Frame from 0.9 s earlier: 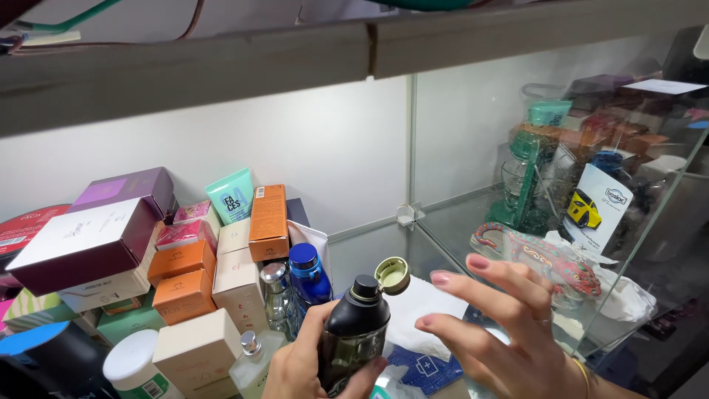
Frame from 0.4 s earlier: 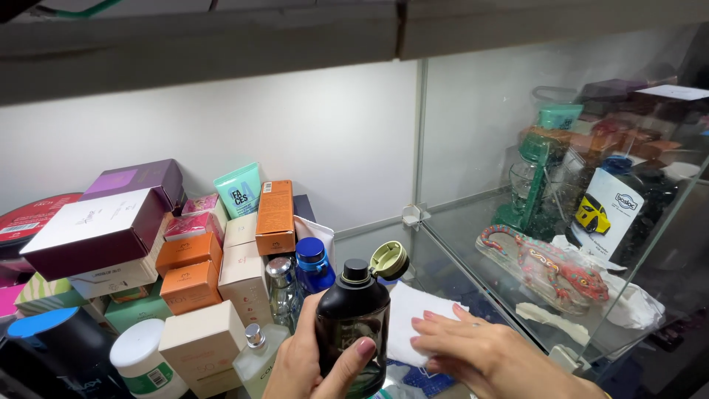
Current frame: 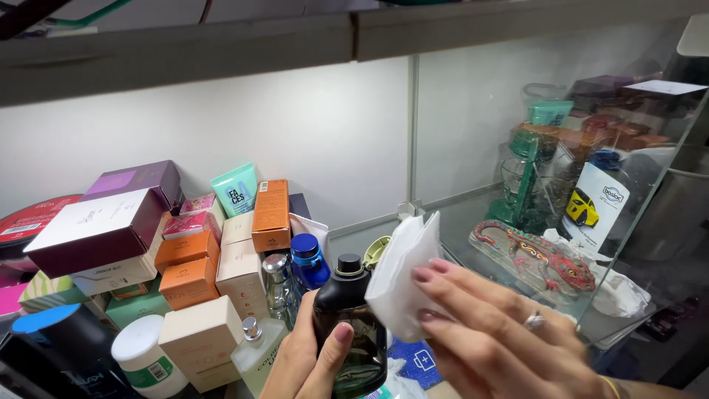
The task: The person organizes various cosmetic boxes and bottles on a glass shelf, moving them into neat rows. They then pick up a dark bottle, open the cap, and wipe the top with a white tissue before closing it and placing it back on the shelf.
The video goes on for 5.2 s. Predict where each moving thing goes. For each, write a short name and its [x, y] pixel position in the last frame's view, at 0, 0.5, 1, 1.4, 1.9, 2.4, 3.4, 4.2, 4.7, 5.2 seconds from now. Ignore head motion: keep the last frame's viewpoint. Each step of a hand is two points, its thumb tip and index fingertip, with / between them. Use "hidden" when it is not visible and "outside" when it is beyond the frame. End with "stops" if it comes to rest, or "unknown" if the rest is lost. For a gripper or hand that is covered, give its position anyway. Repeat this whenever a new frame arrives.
dark bottle with flip cap: [348, 330] [342, 355] [332, 346] [341, 306] [350, 379] [358, 273] [368, 360] [366, 330] [363, 339] [366, 352]
white folded tissue: [402, 277] [347, 289] [345, 308] [341, 346] [350, 310] [352, 337] [374, 320] [386, 297] [395, 280] [365, 280]
left hand: [346, 320]/[348, 295] [287, 309]/[326, 269] [300, 295]/[338, 285] [307, 289]/[351, 280] [326, 304]/[361, 291] [338, 328]/[374, 303] [291, 293]/[362, 280] [343, 312]/[371, 289] [345, 316]/[366, 283] [352, 330]/[366, 292]
right hand: [428, 337]/[422, 311] [379, 332]/[357, 327] [388, 350]/[374, 342] [367, 398]/[325, 371] [383, 369]/[369, 342] [384, 382]/[401, 380] [405, 351]/[376, 324] unknown

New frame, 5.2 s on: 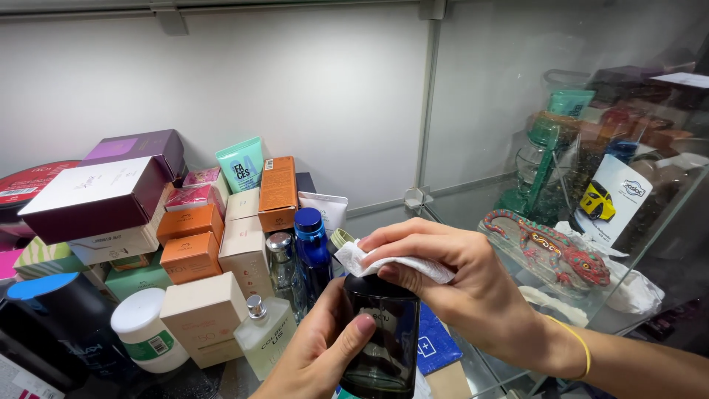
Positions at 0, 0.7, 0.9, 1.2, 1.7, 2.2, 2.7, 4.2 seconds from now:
dark bottle with flip cap: [380, 338] [392, 340] [383, 330] [370, 320] [363, 318] [363, 319] [348, 345] [394, 191]
white folded tissue: [388, 264] [357, 261] [408, 231] [430, 257] [460, 254] [431, 331] [426, 339] [426, 339]
left hand: [367, 315]/[381, 277] [362, 319]/[385, 294] [358, 311]/[377, 285] [347, 296]/[379, 268] [340, 291]/[367, 258] [344, 288]/[381, 266] [335, 279]/[377, 307] [380, 319]/[387, 312]
right hand: [382, 272]/[367, 268] [399, 232]/[379, 252] [436, 207]/[401, 212] [469, 229]/[455, 237] [487, 276]/[483, 263] [418, 318]/[402, 266] [382, 309]/[331, 296] [410, 181]/[386, 161]

